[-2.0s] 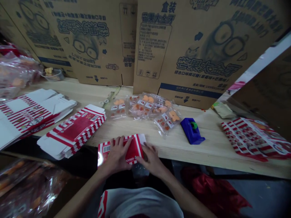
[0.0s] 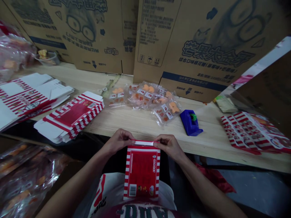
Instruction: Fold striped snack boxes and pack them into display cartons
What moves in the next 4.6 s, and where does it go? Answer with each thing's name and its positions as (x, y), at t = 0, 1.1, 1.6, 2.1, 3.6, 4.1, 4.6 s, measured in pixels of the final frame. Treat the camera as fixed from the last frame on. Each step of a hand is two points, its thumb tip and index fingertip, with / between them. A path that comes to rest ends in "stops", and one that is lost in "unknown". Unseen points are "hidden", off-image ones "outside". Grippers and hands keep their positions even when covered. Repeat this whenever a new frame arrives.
red and white striped snack box: (143, 171) (178, 171) (185, 174) (186, 183) (262, 119) (278, 123) (281, 117)
left hand: (137, 143)/(135, 144) (146, 146)/(143, 146) (147, 146)/(143, 145) (150, 146)/(146, 146) unknown
right hand: (153, 144)/(154, 145) (201, 132)/(199, 130) (201, 128)/(199, 130) (200, 136)/(198, 139) outside/(289, 131) outside (185, 123)/(185, 119)

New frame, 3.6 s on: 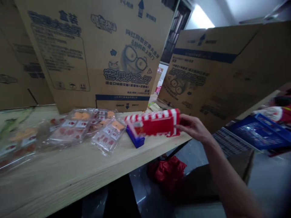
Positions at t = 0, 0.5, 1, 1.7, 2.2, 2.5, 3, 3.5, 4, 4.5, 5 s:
red and white striped snack box: (154, 124) (173, 115) (144, 129) stops
red and white striped snack box: hidden hidden hidden outside outside (42, 202) outside outside outside outside outside
right hand: (174, 127)/(171, 122) (185, 124)/(184, 121) (122, 143)/(122, 138) (64, 176)/(68, 174) (53, 172)/(61, 170) (59, 204)/(68, 180) (92, 199)/(92, 194) (99, 181)/(100, 179) (96, 187)/(94, 190) (95, 183)/(97, 184) (124, 156)/(125, 152)

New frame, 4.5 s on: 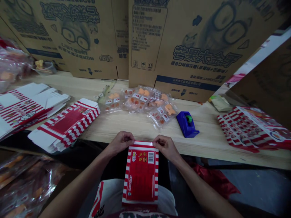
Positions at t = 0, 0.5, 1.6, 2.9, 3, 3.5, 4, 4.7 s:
red and white striped snack box: (142, 174) (141, 175) (141, 163) (128, 129) (127, 129) (127, 131) (130, 139) (143, 149)
clear candy packet: (163, 113) (163, 113) (163, 113) (157, 110) (155, 111) (166, 136) (158, 134) hidden
left hand: (137, 142)/(134, 144) (136, 145)/(135, 148) (155, 134)/(152, 135) (125, 141)/(126, 119) (128, 142)/(130, 119) (130, 141)/(131, 120) (132, 150)/(135, 127) (143, 142)/(132, 124)
right hand: (153, 143)/(154, 145) (179, 137)/(178, 134) (189, 139)/(188, 141) (166, 104)/(166, 105) (166, 103)/(166, 105) (165, 118)/(162, 114) (166, 123)/(166, 119) (158, 137)/(164, 135)

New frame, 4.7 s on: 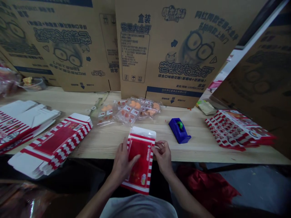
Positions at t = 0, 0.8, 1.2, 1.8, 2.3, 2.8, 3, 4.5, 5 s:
red and white striped snack box: (139, 161) (136, 188) (133, 193) (131, 192) (143, 187) (148, 186) (149, 187) (181, 141) (254, 120)
left hand: (138, 154)/(126, 136) (132, 158)/(129, 153) (129, 161)/(130, 164) (130, 162)/(132, 163) (134, 161)/(132, 165) (135, 160)/(133, 163) (136, 158)/(133, 163) unknown
right hand: (153, 147)/(158, 144) (148, 159)/(149, 152) (147, 160)/(145, 162) (147, 161)/(147, 161) (187, 137)/(186, 136) (189, 134)/(190, 136) (192, 140)/(192, 143) (209, 146)/(206, 141) (280, 136)/(276, 133)

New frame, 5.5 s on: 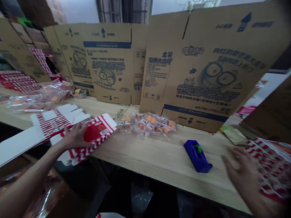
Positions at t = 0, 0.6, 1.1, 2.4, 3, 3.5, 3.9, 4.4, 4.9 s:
red and white striped snack box: (89, 134) (135, 167) (142, 159) (143, 161) (148, 167) (145, 169) (143, 195) (143, 200) (142, 204)
left hand: (93, 139)/(90, 124) (136, 185)/(138, 155) (142, 172)/(137, 143) (140, 173)/(145, 151) (141, 165)/(139, 157) (137, 164)/(140, 161) (136, 164)/(136, 156) (137, 165)/(136, 158) (140, 169)/(138, 170)
right hand: (207, 154)/(210, 147) (147, 153)/(150, 153) (148, 163)/(150, 156) (166, 163)/(158, 156) (157, 164)/(155, 163) (155, 162)/(154, 163) (155, 171)/(157, 162) (157, 168)/(157, 159) (155, 172)/(155, 172)

